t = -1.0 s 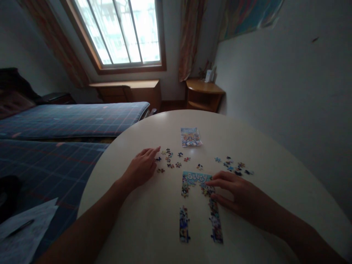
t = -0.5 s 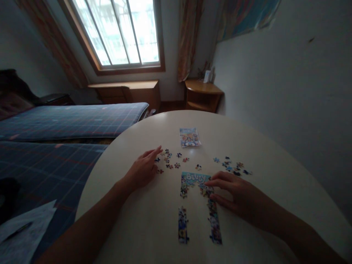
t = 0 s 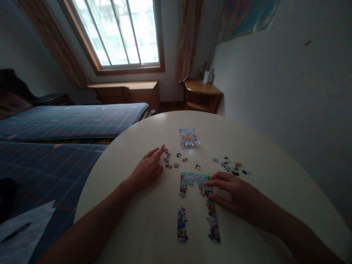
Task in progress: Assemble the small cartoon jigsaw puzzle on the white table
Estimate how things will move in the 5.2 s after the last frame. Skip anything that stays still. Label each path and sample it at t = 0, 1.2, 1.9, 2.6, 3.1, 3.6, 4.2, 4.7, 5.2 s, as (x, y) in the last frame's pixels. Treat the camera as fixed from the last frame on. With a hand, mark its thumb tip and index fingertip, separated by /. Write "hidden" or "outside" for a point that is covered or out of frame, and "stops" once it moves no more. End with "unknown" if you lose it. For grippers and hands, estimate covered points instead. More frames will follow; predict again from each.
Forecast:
left hand: (157, 166)/(164, 146) (158, 161)/(165, 152) (160, 170)/(174, 156) (167, 168)/(178, 153) (173, 176)/(187, 163) (177, 178)/(187, 169) (176, 181)/(187, 173) stops
right hand: (212, 196)/(204, 188) (212, 195)/(204, 188) (213, 196)/(204, 188) (214, 194)/(207, 185) (225, 184)/(219, 175) (223, 178)/(219, 168) (204, 177)/(203, 166) (204, 177)/(204, 162) (213, 174)/(207, 166)

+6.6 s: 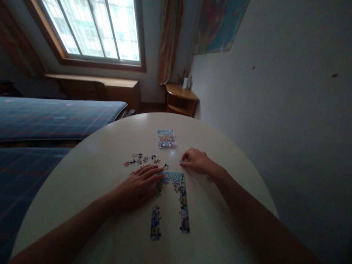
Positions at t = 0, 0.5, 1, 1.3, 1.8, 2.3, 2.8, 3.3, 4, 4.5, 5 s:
light blue puzzle piece: (181, 162) (181, 162) (181, 162) (180, 161) (180, 163) (171, 179) (168, 180) hidden hidden hidden hidden
left hand: (155, 189)/(166, 178) (154, 193)/(165, 181) (153, 195)/(165, 181) (154, 194)/(165, 181) (156, 194)/(167, 182) (157, 192)/(169, 188) (158, 194)/(169, 187) (166, 204)/(174, 184) (159, 197)/(170, 184) (160, 199)/(171, 190) (156, 192)/(167, 182)
right hand: (182, 163)/(183, 161) (182, 164)/(181, 161) (182, 164)/(182, 160) (182, 164)/(180, 161) (181, 166)/(179, 162) (175, 183)/(171, 181) (173, 186)/(168, 183) (206, 162)/(204, 160) (214, 168)/(213, 169) (205, 172)/(206, 171) (203, 174)/(204, 172)

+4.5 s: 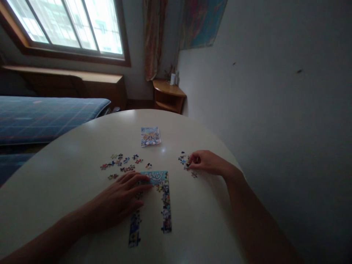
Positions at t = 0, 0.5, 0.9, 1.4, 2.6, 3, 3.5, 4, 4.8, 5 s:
multicolored puzzle piece: (187, 168) (186, 169) (185, 169) (183, 170) (137, 200) (139, 200) (140, 200) (139, 203) hidden hidden
short strip of joined puzzle pieces: (134, 228) (134, 228) (134, 228) (135, 222) stops
left hand: (141, 200)/(153, 189) (138, 193)/(149, 182) (133, 214)/(146, 175) (136, 212)/(144, 170) (136, 214)/(145, 171) (136, 211)/(145, 170) (137, 212)/(144, 170) (135, 207)/(144, 171) (138, 202)/(144, 170) (139, 202)/(146, 172)
right hand: (189, 167)/(190, 167) (188, 170)/(189, 168) (189, 171)/(189, 170) (187, 172)/(188, 171) (143, 202)/(138, 204) (144, 201)/(139, 204) (144, 204)/(141, 203) (143, 219)/(142, 208) (160, 223)/(155, 215) (192, 178)/(192, 175)

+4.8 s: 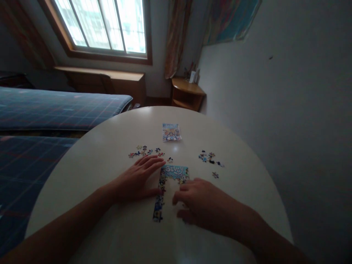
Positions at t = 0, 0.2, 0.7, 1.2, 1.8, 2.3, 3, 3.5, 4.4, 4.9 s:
left hand: (160, 191)/(167, 163) (162, 192)/(169, 165) (160, 195)/(170, 170) (159, 202)/(171, 171) (162, 193)/(170, 168) (161, 202)/(172, 171) (160, 203)/(172, 173) (160, 194)/(171, 170) (141, 156)/(142, 151) (154, 162)/(156, 160)
right hand: (182, 214)/(177, 206) (214, 178)/(213, 175) (216, 178)/(215, 175) (217, 178)/(216, 175) (212, 171)/(212, 171) (218, 165)/(216, 163) (221, 166)/(220, 164) (217, 158)/(216, 157) (214, 156)/(215, 155) (213, 156)/(213, 156)

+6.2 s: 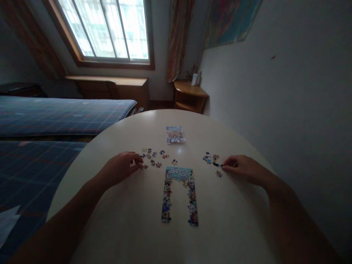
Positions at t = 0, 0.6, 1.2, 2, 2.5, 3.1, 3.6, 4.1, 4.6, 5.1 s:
left hand: (141, 164)/(140, 165) (143, 165)/(140, 168) (146, 156)/(149, 152) (150, 154)/(153, 152) (148, 154)/(150, 153) (152, 156)/(155, 151) (152, 156)/(154, 154) (132, 152)/(133, 152) (144, 156)/(144, 156) (145, 157)/(144, 156)
right hand: (223, 167)/(224, 168) (221, 160)/(223, 163) (220, 159)/(222, 163) (218, 159)/(221, 163) (220, 165)/(222, 165) (220, 165)/(222, 164) (223, 165)/(221, 165) stops

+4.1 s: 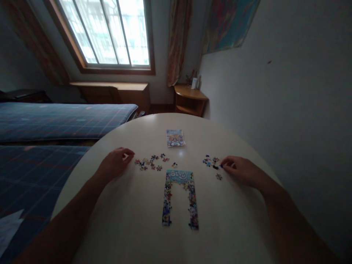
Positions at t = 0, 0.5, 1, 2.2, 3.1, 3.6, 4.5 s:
yellowish patterned puzzle piece: (146, 161) (146, 161) (146, 162) (174, 177) (173, 177) (173, 180) (172, 181)
left hand: (133, 155)/(134, 156) (144, 160)/(144, 159) (145, 160)/(145, 160) (174, 177)/(174, 186) (167, 187)/(172, 178) (166, 187)/(172, 178) (166, 187)/(172, 182)
right hand: (225, 166)/(221, 167) (225, 166)/(222, 166) (225, 166)/(222, 166) (174, 184)/(175, 177) (174, 190)/(173, 180) (175, 186)/(174, 187) (178, 196)/(172, 190)

